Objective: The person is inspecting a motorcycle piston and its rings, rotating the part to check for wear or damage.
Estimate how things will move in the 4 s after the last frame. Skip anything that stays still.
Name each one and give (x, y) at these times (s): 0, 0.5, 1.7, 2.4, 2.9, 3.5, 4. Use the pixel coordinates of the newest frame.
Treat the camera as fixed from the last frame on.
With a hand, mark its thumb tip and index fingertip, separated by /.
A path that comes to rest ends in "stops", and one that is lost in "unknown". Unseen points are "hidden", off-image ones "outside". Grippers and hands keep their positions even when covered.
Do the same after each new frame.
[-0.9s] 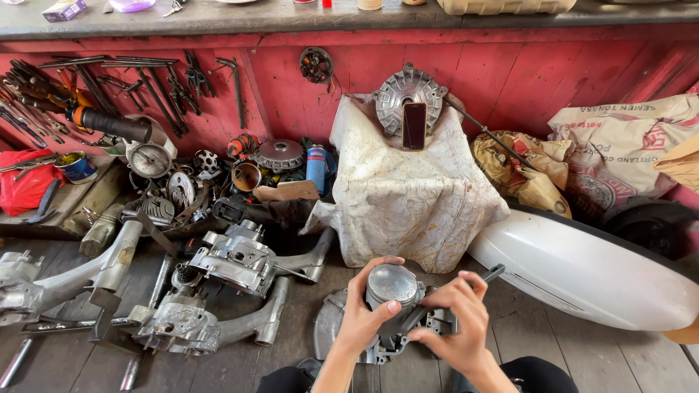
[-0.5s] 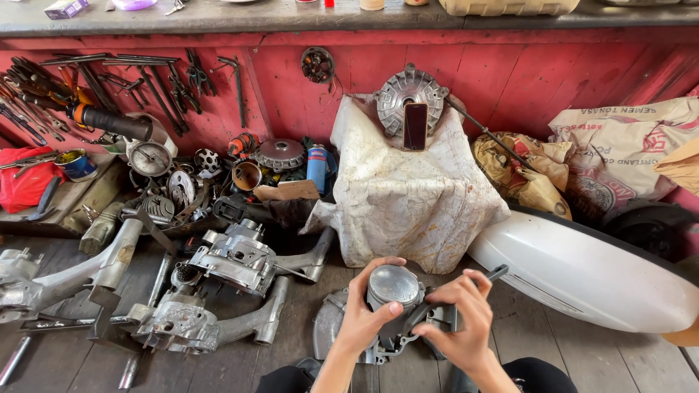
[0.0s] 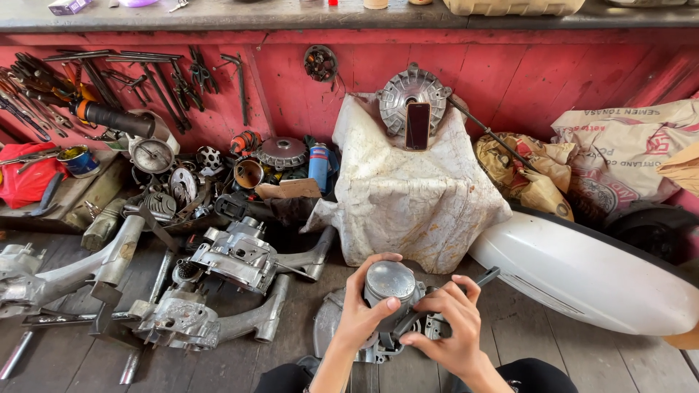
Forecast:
long dark metal rod tool: (446, 302) (449, 300) (450, 301) (444, 298) (444, 298) (454, 293) (457, 292)
left hand: (399, 299)/(400, 261) (401, 300)/(402, 262) (401, 297)/(400, 261) (383, 278)/(392, 256) (388, 279)/(395, 258) (395, 284)/(402, 263) (399, 285)/(405, 266)
right hand: (400, 340)/(418, 311) (403, 339)/(422, 310) (405, 334)/(424, 308) (397, 331)/(418, 310) (399, 330)/(420, 309) (407, 327)/(426, 304) (410, 325)/(430, 301)

